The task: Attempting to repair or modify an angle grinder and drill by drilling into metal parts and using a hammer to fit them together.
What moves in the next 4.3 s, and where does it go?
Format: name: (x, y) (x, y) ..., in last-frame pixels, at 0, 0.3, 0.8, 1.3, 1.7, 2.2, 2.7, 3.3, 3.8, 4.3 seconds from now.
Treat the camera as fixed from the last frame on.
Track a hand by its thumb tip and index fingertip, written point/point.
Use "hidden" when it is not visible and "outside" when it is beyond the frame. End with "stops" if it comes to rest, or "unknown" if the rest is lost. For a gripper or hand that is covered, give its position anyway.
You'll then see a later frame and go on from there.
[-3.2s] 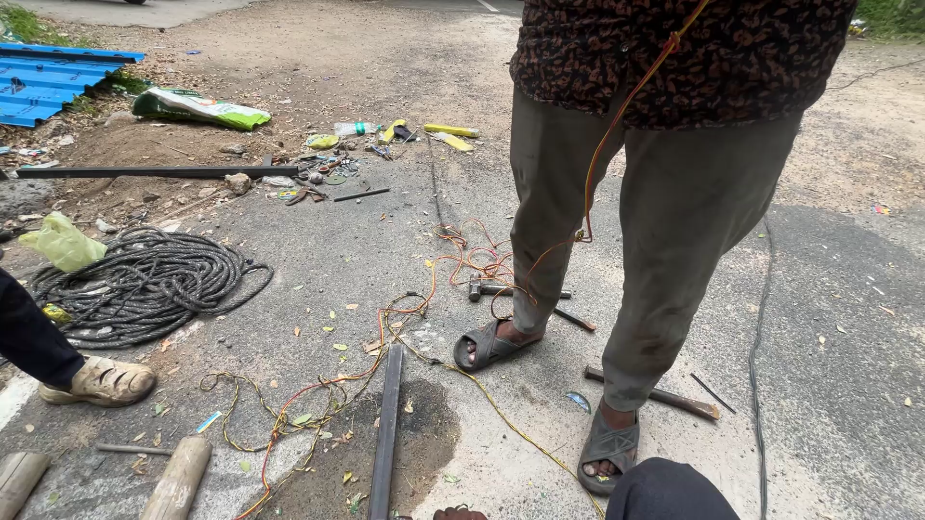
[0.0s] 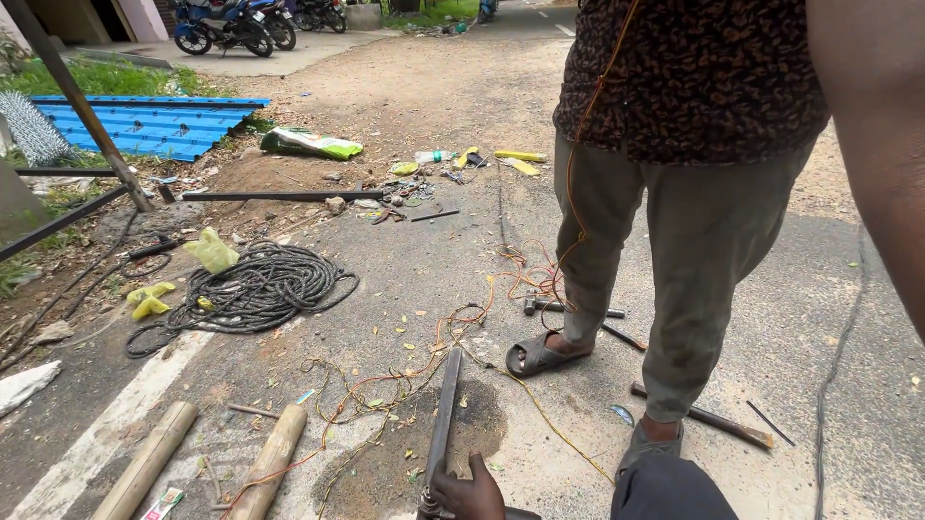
green electric drill: hidden hidden hidden (597, 87) (511, 449) (511, 471) (510, 488) (520, 501) (506, 500) (506, 507)
left hand: (473, 457)/(438, 469) (467, 442)/(432, 448) (494, 420)/(463, 409) (510, 439)/(492, 420) (411, 460)/(441, 399) (410, 438)/(439, 434) (421, 436)/(448, 442) (445, 441)/(459, 446) (424, 435)/(451, 437) (433, 439)/(445, 439)

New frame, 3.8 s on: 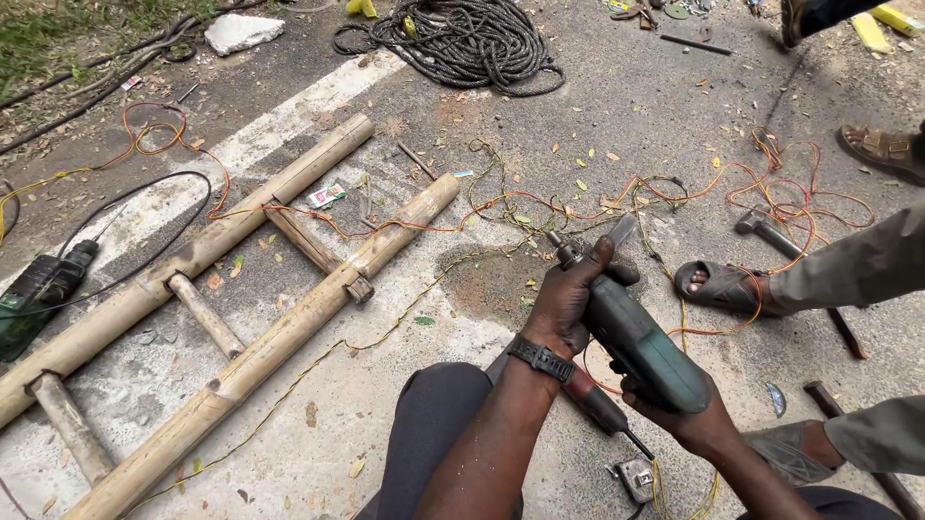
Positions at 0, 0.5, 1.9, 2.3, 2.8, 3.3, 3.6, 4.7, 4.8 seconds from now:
green electric drill: (639, 341) (629, 345) (629, 346) (641, 329) (629, 354) (632, 347) (637, 348) (620, 345) (620, 345)
left hand: (605, 242)/(624, 259) (603, 251)/(611, 257) (594, 253)/(600, 263) (492, 253)/(570, 227) (467, 254)/(564, 200) (466, 251)/(569, 194) (470, 251)/(566, 193) (588, 257)/(603, 271) (592, 259)/(605, 275)
right hand: (630, 403)/(633, 370) (635, 402)/(652, 341) (632, 397)/(644, 346) (631, 387)/(641, 354) (626, 412)/(625, 367) (647, 413)/(608, 371) (635, 413)/(607, 370) (629, 387)/(645, 328) (625, 390)/(640, 330)

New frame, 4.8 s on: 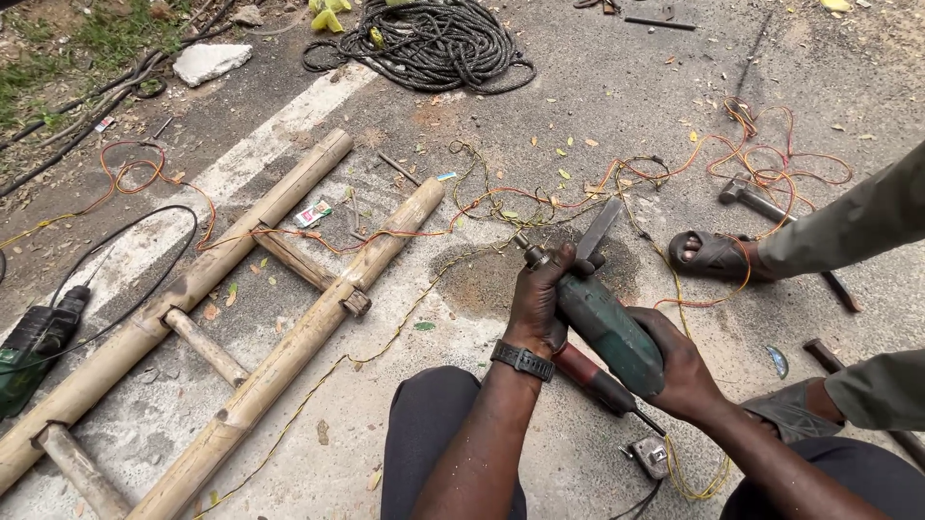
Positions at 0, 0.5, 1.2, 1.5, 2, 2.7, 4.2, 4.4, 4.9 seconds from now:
green electric drill: (604, 329) (612, 339) (601, 328) (595, 337) (591, 333) (589, 337) (616, 301) (618, 296) (623, 297)
left hand: (565, 248)/(581, 262) (573, 255)/(589, 274) (562, 242)/(567, 262) (568, 257)/(570, 261) (562, 245)/(566, 258) (562, 246)/(567, 249) (519, 233)/(571, 222) (520, 233)/(570, 217) (510, 233)/(573, 212)
right hand: (616, 374)/(624, 313) (614, 386)/(620, 329) (602, 387)/(608, 331) (609, 380)/(618, 328) (601, 378)/(611, 319) (597, 383)/(607, 327) (614, 356)/(627, 310) (615, 355)/(627, 312) (620, 356)/(637, 304)

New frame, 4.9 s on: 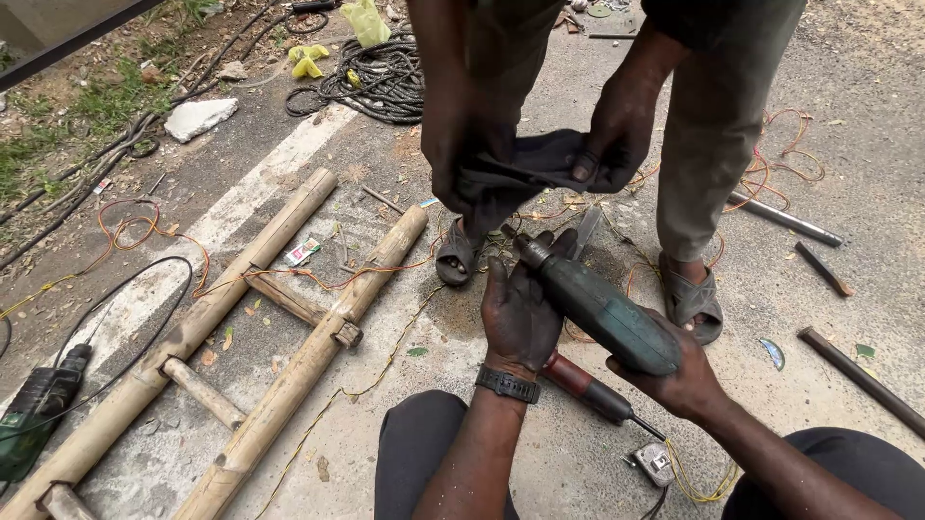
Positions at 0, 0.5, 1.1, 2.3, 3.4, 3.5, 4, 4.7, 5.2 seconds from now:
green electric drill: (604, 311) (608, 315) (611, 317) (611, 319) (639, 324) (643, 325) (650, 332) (668, 335) (660, 325)
left hand: (487, 258)/(547, 234) (467, 264)/(514, 218) (487, 257)/(535, 224) (490, 273)/(573, 242) (620, 279)/(574, 251) (624, 280)/(574, 252) (634, 283)/(591, 254) (657, 282)/(611, 249) (638, 274)/(609, 246)
right hand: (609, 370)/(622, 317) (611, 369)/(625, 320) (613, 370)/(628, 315) (614, 384)/(615, 347) (629, 378)/(636, 345) (630, 378)/(638, 347) (635, 380)/(644, 351) (645, 391)/(652, 355) (647, 383)/(655, 349)

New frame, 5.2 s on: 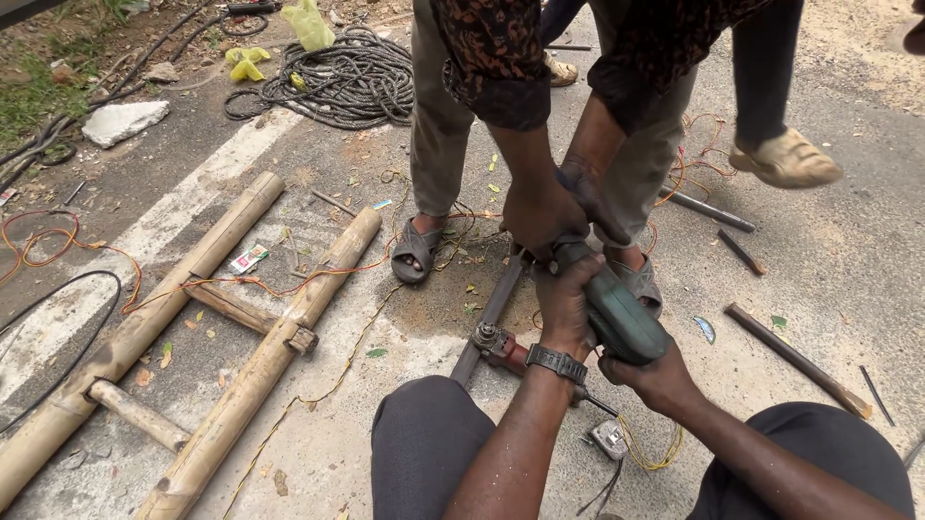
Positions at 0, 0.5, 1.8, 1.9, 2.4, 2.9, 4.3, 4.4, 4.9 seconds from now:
green electric drill: (617, 311) (625, 316) (650, 325) (651, 325) (649, 328) (653, 329) (634, 316) (635, 318) (610, 305)
left hand: (598, 261)/(569, 237) (606, 264)/(580, 236) (643, 271)/(597, 241) (643, 271)/(598, 242) (642, 270)/(602, 241) (644, 272)/(603, 243) (619, 264)/(608, 236) (622, 264)/(607, 235) (561, 249)/(595, 239)
right hand: (606, 366)/(612, 335) (612, 369)/(618, 335) (624, 377)/(624, 348) (624, 377)/(625, 348) (624, 379)/(630, 345) (628, 379)/(631, 347) (619, 370)/(628, 335) (617, 370)/(627, 335) (589, 375)/(600, 341)

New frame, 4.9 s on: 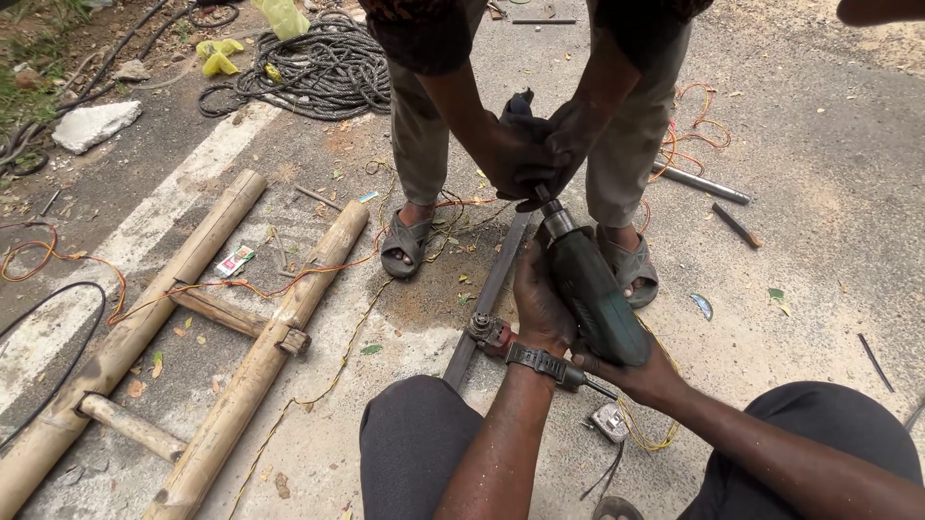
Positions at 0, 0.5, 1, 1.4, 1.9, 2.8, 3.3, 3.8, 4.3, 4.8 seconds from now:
green electric drill: (593, 293) (575, 323) (574, 325) (570, 319) (587, 301) (568, 302) (569, 301) (567, 301) (567, 296) (621, 246)
left hand: (538, 241)/(572, 228) (546, 250)/(548, 255) (529, 248)/(542, 254) (461, 245)/(523, 243) (497, 241)/(529, 222) (479, 238)/(516, 233) (456, 242)/(513, 233) (445, 248)/(517, 233) (452, 242)/(513, 224) (489, 236)/(532, 219)
right hand: (578, 364)/(588, 329) (568, 372)/(577, 327) (569, 371)/(575, 330) (572, 371)/(579, 322) (593, 372)/(578, 337) (580, 373)/(566, 338) (580, 370)/(567, 339) (576, 371)/(565, 339) (582, 373)/(557, 326) (656, 295)/(594, 264)

